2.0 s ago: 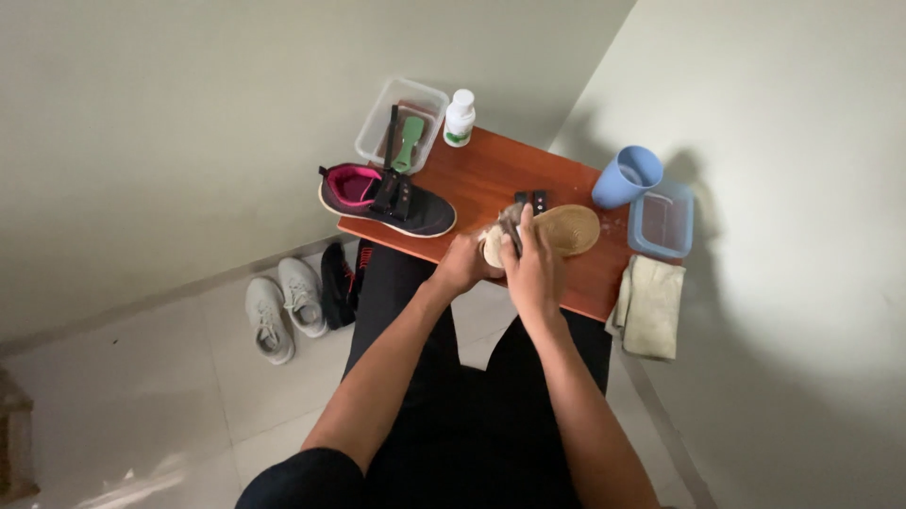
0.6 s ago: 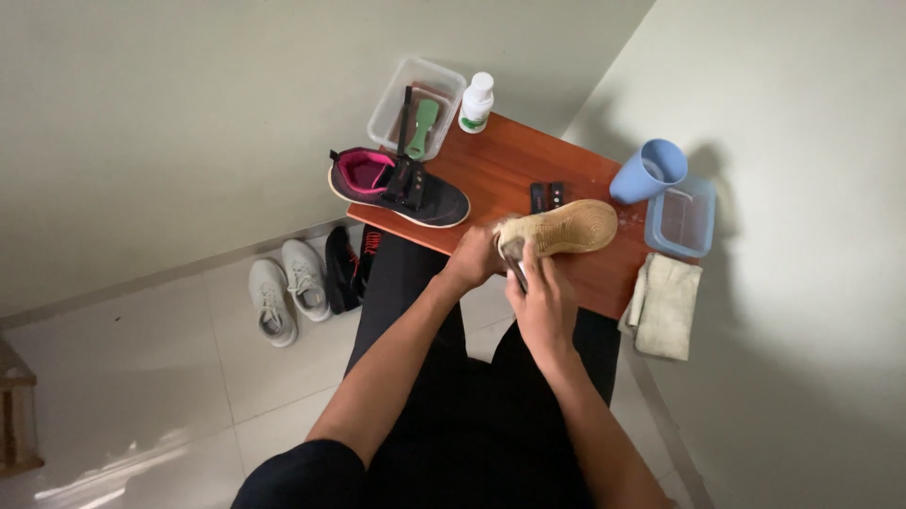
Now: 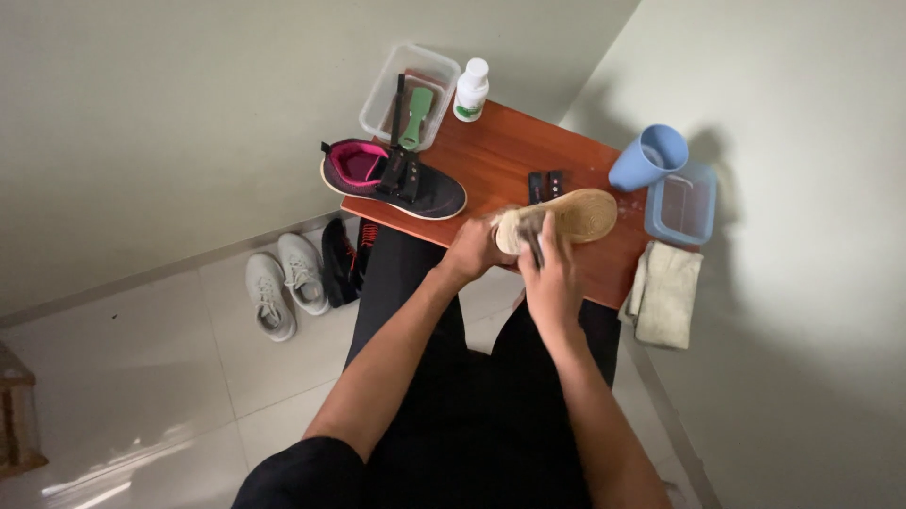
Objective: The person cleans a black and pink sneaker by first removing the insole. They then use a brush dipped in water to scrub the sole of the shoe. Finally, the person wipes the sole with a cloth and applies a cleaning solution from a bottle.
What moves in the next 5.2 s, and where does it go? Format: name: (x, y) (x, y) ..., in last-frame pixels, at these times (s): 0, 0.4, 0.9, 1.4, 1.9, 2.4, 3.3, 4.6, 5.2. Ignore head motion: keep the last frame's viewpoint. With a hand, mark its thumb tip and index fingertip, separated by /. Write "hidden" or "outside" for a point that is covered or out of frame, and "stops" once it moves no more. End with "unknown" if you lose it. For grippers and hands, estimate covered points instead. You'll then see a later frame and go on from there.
wooden scrub brush with pale bristles: (531, 238) (537, 265) (529, 237) (533, 223) (534, 210) (529, 209) (528, 268) (538, 223) (538, 208)
right hand: (524, 246)/(548, 211) (531, 273)/(555, 239) (523, 246)/(546, 210) (526, 232)/(549, 195) (527, 218)/(552, 182) (522, 218)/(545, 183) (522, 277)/(545, 245) (530, 231)/(553, 199) (530, 217)/(556, 182)

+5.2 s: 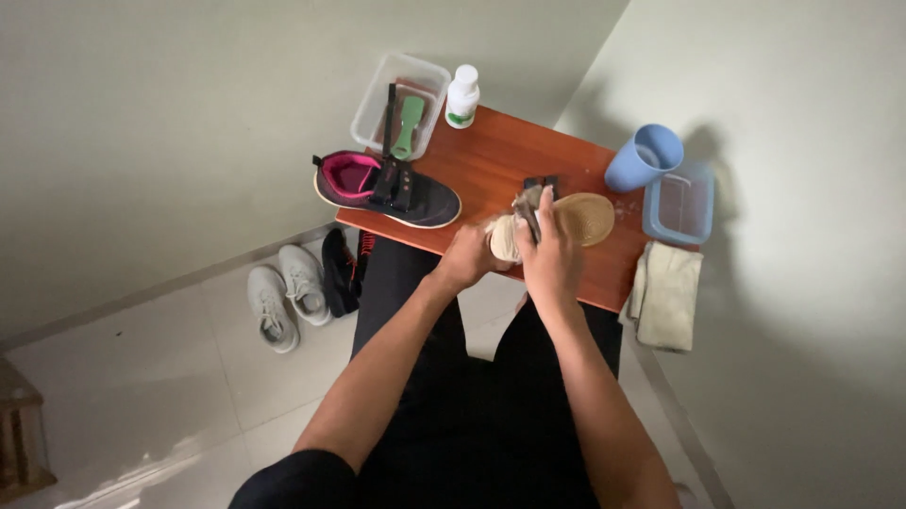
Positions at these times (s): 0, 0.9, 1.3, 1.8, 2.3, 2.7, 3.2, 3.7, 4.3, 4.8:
wooden scrub brush with pale bristles: (529, 213) (516, 260) (507, 259) (506, 267) (526, 265) (526, 219) (525, 215) (521, 213) (512, 230) (506, 231)
left hand: (525, 263)/(515, 224) (520, 266)/(513, 226) (512, 259)/(507, 232) (511, 257)/(505, 243) (527, 264)/(509, 231) (522, 261)/(511, 228) (519, 268)/(514, 227) (518, 269)/(514, 226) (516, 266)/(510, 236) (512, 262)/(505, 240)
right hand: (522, 222)/(546, 186) (509, 267)/(527, 233) (504, 272)/(520, 233) (501, 276)/(517, 243) (520, 274)/(544, 242) (518, 227)/(542, 193) (518, 219)/(543, 182) (516, 220)/(537, 187) (505, 237)/(526, 202) (500, 239)/(518, 205)

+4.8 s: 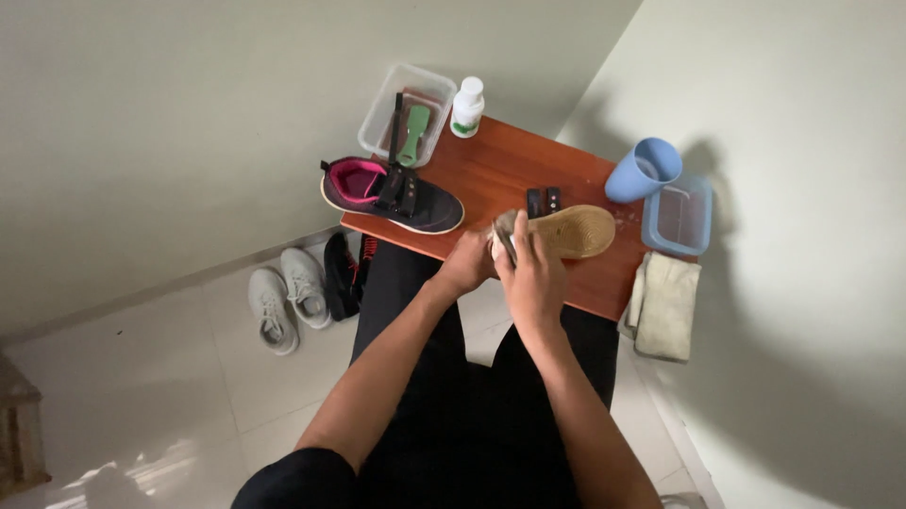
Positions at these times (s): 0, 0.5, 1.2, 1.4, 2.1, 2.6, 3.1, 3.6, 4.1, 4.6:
wooden scrub brush with pale bristles: (507, 238) (504, 245) (529, 263) (529, 213) (524, 251) (528, 233) (527, 225) (520, 226) (550, 264) (576, 232)
left hand: (513, 268)/(506, 246) (505, 263)/(501, 248) (522, 273)/(516, 235) (523, 273)/(515, 236) (525, 274)/(516, 238) (522, 275)/(513, 240) (522, 273)/(512, 238) (518, 276)/(512, 241) (520, 281)/(526, 226) (526, 287)/(531, 231)
right hand: (501, 245)/(520, 212) (498, 249)/(518, 217) (523, 271)/(546, 239) (522, 222)/(544, 192) (518, 256)/(543, 223) (521, 241)/(544, 208) (519, 231)/(545, 197) (515, 236)/(537, 202) (557, 247)/(579, 242) (587, 232)/(607, 215)

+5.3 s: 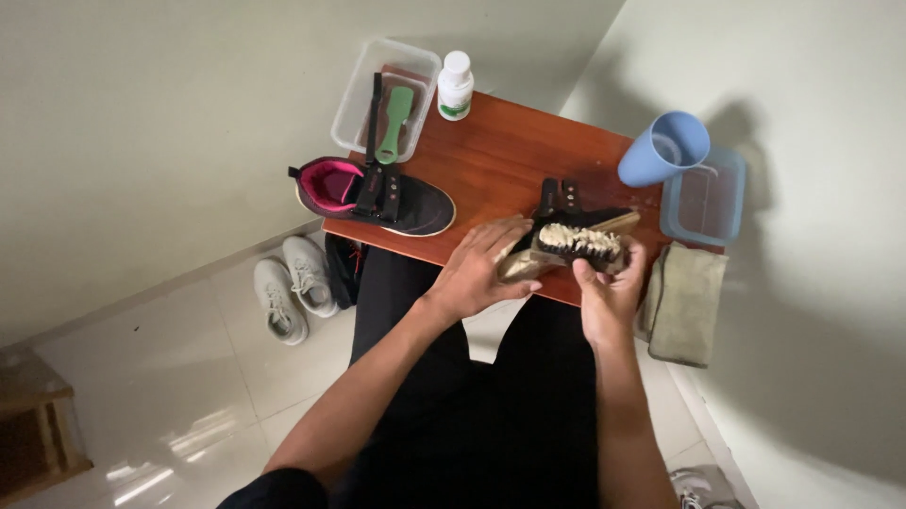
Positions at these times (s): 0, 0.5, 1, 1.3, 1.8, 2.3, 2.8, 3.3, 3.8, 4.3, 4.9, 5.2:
black sneaker with tan sole: (561, 221) (570, 228) (576, 226) (574, 213) (544, 235) (561, 236) stops
wooden scrub brush with pale bristles: (579, 245) (581, 263) (580, 260) (580, 246) (570, 215) (472, 148) (449, 135) (435, 142) (452, 149) stops
beige cloth: (687, 304) (687, 304) (687, 304) (687, 304) (687, 304) (687, 304) (687, 304) (687, 304) (687, 304) (699, 301) (708, 290) (697, 310)
left hand: (538, 291)/(530, 228) (542, 307)/(537, 236) (521, 297)/(538, 229) (529, 299)/(536, 225) (526, 258)/(519, 208) (454, 181)/(430, 152) (427, 161)/(431, 163) (440, 178)/(441, 170) (558, 210)/(552, 178) (653, 302)/(676, 285) (706, 330)/(717, 314) (618, 334)/(637, 303)
right hand: (575, 260)/(621, 238) (577, 278)/(617, 264) (574, 277)/(610, 263) (583, 262)/(617, 254) (565, 233)/(611, 217) (481, 168)/(484, 123) (485, 126)/(449, 123) (475, 133)/(440, 122) (588, 187)/(582, 145) (703, 294)/(727, 273) (680, 299)/(688, 313) (690, 315)/(739, 310)

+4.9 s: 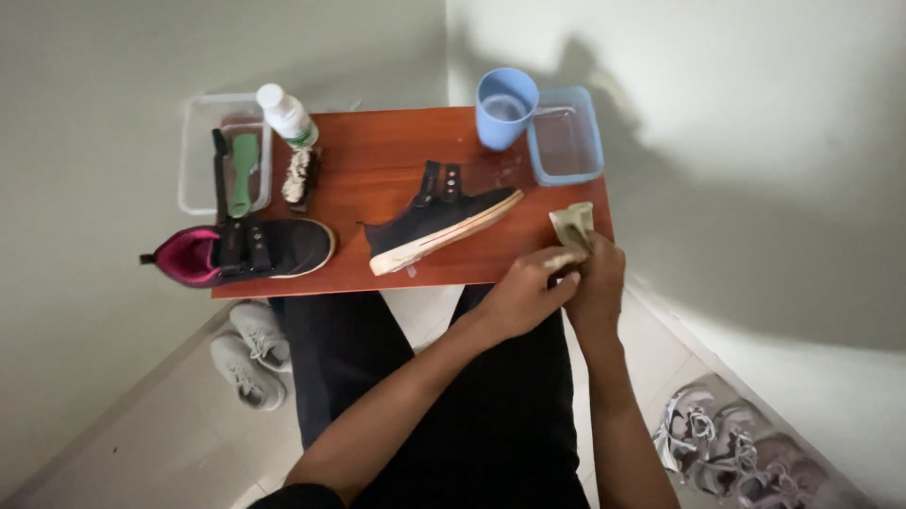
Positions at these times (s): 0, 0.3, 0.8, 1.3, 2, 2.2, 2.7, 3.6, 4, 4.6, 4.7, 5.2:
black sneaker with tan sole: (439, 223) (439, 223) (432, 216) (442, 214) (447, 215) (440, 217) (423, 220) (422, 224) (407, 221) (416, 230) stops
beige cloth: (573, 233) (568, 259) (453, 241) (420, 244) (328, 296) (365, 306) (427, 264) (402, 274) (410, 260) (438, 270) (445, 270) (523, 256)
left hand: (581, 272)/(588, 253) (479, 310)/(486, 275) (393, 291)/(387, 233) (412, 270)/(395, 216) (407, 271)/(395, 246) (408, 272)/(395, 232) (402, 268)/(376, 218) (403, 273)/(378, 222) (380, 266)/(377, 216) (408, 295)/(395, 225) (414, 296)/(397, 228) (498, 281)/(492, 238)
right hand: (563, 248)/(576, 258) (571, 261)/(618, 239) (484, 258)/(496, 238) (465, 255)/(475, 229) (410, 302)/(382, 273) (427, 301)/(411, 269) (471, 239)/(483, 207) (454, 244)/(467, 211) (447, 236)/(465, 200) (472, 250)/(487, 215) (478, 253)/(492, 218) (542, 249)/(558, 220)

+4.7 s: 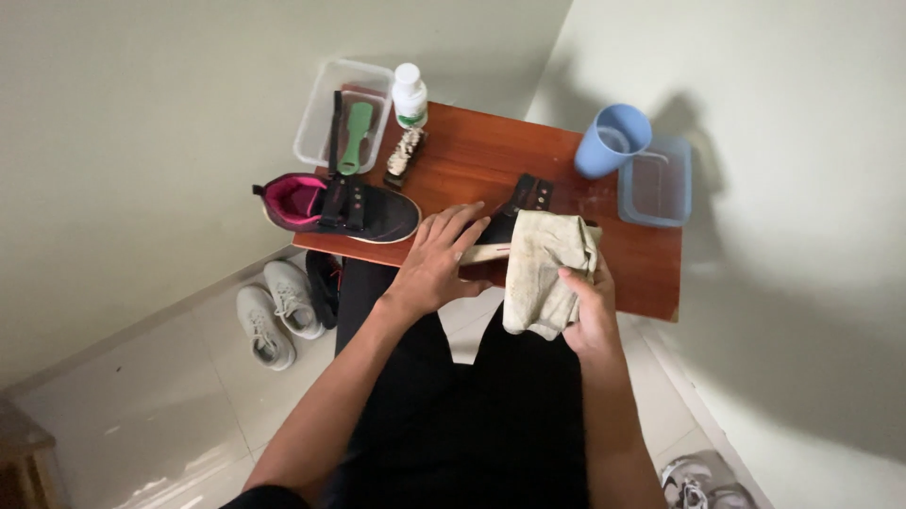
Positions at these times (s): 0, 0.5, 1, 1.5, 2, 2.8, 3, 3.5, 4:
wooden scrub brush with pale bristles: (405, 156) (405, 156) (405, 156) (405, 156) (406, 170) (388, 131) (363, 110) (342, 96) (356, 136)
beige cloth: (548, 270) (625, 276) (658, 265) (565, 195) stops
green plastic brush: (355, 134) (355, 134) (355, 134) (355, 134) (355, 134) (355, 134) (355, 134) (355, 134) (331, 97)
thin black toothbrush: (334, 130) (334, 130) (334, 130) (334, 130) (334, 130) (334, 130) (334, 130) (334, 130) (326, 106)
left hand: (484, 291)/(489, 223) (578, 295)/(584, 254) (624, 322)/(628, 286) (545, 231)/(547, 201) (400, 187)/(393, 170) (398, 168)/(369, 130) (380, 141)/(343, 109) (375, 151)/(333, 142) (323, 144)/(323, 142)
right hand: (557, 266)/(575, 237) (620, 278)/(638, 255) (651, 274)/(673, 270) (592, 183)/(594, 171) (430, 172)/(409, 156) (390, 152)/(391, 91) (364, 136)/(361, 84) (356, 105)/(330, 81) (383, 121)/(368, 118)

